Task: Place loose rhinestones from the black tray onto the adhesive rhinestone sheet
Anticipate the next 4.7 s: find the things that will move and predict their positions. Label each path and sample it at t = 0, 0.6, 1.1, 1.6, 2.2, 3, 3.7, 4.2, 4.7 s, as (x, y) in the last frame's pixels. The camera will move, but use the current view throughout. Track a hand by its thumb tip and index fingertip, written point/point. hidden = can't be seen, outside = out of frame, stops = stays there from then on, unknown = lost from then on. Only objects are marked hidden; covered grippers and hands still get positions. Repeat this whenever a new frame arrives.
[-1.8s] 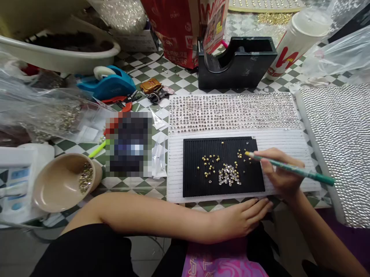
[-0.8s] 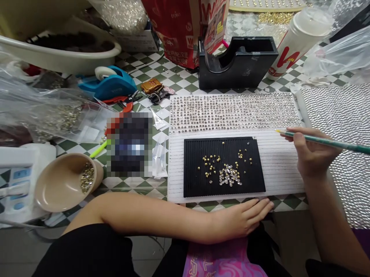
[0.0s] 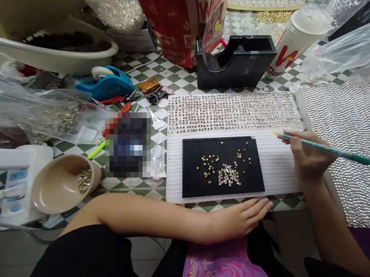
green rhinestone picker pen: (324, 148) (277, 186) (323, 141) (314, 130) (277, 182) (320, 135) (310, 158) (268, 179) (282, 180)
left hand: (253, 225)/(268, 211) (250, 225)/(266, 214) (245, 221)/(265, 212) (250, 225)/(267, 211) (250, 227)/(267, 213) (251, 226)/(266, 211) (244, 219)/(266, 212) (248, 225)/(265, 213) (248, 225)/(264, 214)
right hand: (289, 138)/(285, 132) (250, 178)/(241, 179) (292, 132)/(286, 129) (287, 126)/(282, 123) (249, 175)/(240, 176) (291, 128)/(288, 123) (274, 149)/(269, 145) (242, 176)/(234, 176) (253, 172)/(243, 171)

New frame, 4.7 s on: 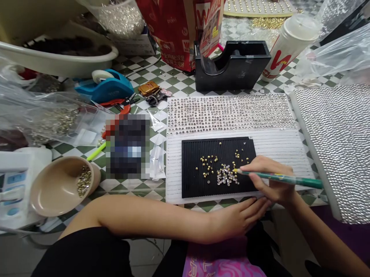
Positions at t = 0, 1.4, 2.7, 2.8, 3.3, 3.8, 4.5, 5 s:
green rhinestone picker pen: (279, 178) (316, 131) (326, 134) (326, 130) (319, 128) (275, 171) (319, 146) (261, 167)
right hand: (251, 171)/(242, 170) (288, 126)/(285, 123) (299, 127)/(294, 124) (296, 124)/(292, 122) (291, 124)/(286, 123) (248, 166)/(241, 168) (283, 142)/(278, 142) (238, 165)/(231, 167)

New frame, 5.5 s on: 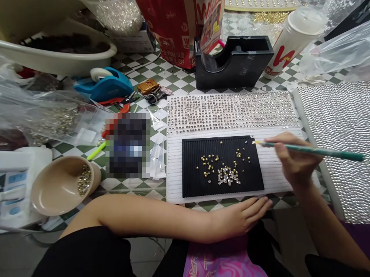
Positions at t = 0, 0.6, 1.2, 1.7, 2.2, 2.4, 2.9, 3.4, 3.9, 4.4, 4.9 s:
green rhinestone picker pen: (309, 150) (329, 128) (320, 145) (283, 149) (330, 130) (328, 130) (330, 136) (284, 156) (280, 157) (337, 129) (333, 128)
right hand: (272, 143)/(266, 141) (299, 122)/(294, 121) (284, 136)/(278, 134) (257, 145)/(251, 145) (301, 123)/(297, 122) (299, 124)/(294, 122) (298, 128)/(294, 126) (260, 151)/(252, 149) (256, 152)/(248, 151) (306, 122)/(303, 121) (303, 123)/(298, 122)

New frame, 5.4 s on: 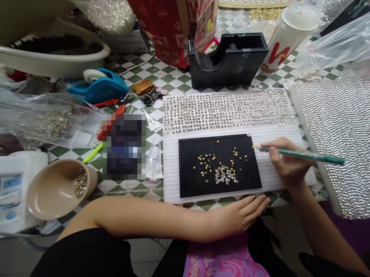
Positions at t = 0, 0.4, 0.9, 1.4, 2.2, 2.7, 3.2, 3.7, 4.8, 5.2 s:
green rhinestone picker pen: (299, 154) (275, 164) (274, 164) (283, 161) (327, 127) (295, 154) (280, 167) (296, 160) (331, 127) (278, 168)
right hand: (268, 147)/(263, 144) (248, 157)/(240, 156) (248, 157)/(241, 156) (255, 154)/(248, 153) (296, 123)/(291, 123) (266, 148)/(261, 148) (253, 160)/(247, 161) (266, 152)/(260, 152) (302, 122)/(298, 123) (250, 163)/(243, 164)

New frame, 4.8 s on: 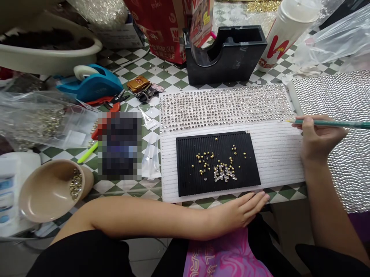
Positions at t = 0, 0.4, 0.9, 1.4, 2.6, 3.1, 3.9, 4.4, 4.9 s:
green rhinestone picker pen: (331, 123) (277, 165) (270, 168) (277, 163) (332, 124) (285, 163) (293, 162) (338, 122) (337, 125)
right hand: (302, 118)/(298, 119) (249, 161)/(242, 162) (243, 164)/(235, 166) (248, 159)/(241, 161) (304, 116)/(300, 117) (257, 155)/(251, 151) (261, 154)/(253, 153) (308, 116)/(301, 117) (309, 118)/(303, 118)

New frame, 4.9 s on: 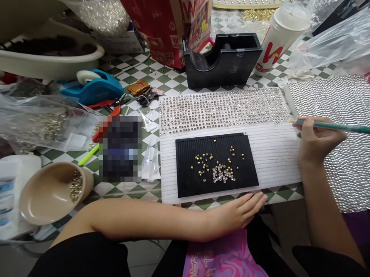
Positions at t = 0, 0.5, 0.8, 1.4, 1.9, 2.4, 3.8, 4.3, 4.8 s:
green rhinestone picker pen: (331, 126) (274, 175) (268, 175) (318, 149) (333, 124) (336, 125) (301, 155) (265, 184) (270, 184)
left hand: (246, 220)/(262, 206) (246, 219)/(261, 207) (246, 218)/(261, 206) (248, 221)/(261, 206) (244, 218)/(260, 207) (245, 219)/(261, 206) (251, 214)/(262, 203) (179, 178)/(181, 161) (181, 177)/(176, 163)
right hand: (304, 120)/(298, 120) (247, 169)/(238, 171) (245, 171)/(236, 173) (287, 138)/(282, 138) (309, 117)/(303, 118) (313, 118)/(307, 119) (292, 137)/(287, 145) (253, 173)/(253, 171) (256, 174)/(257, 172)

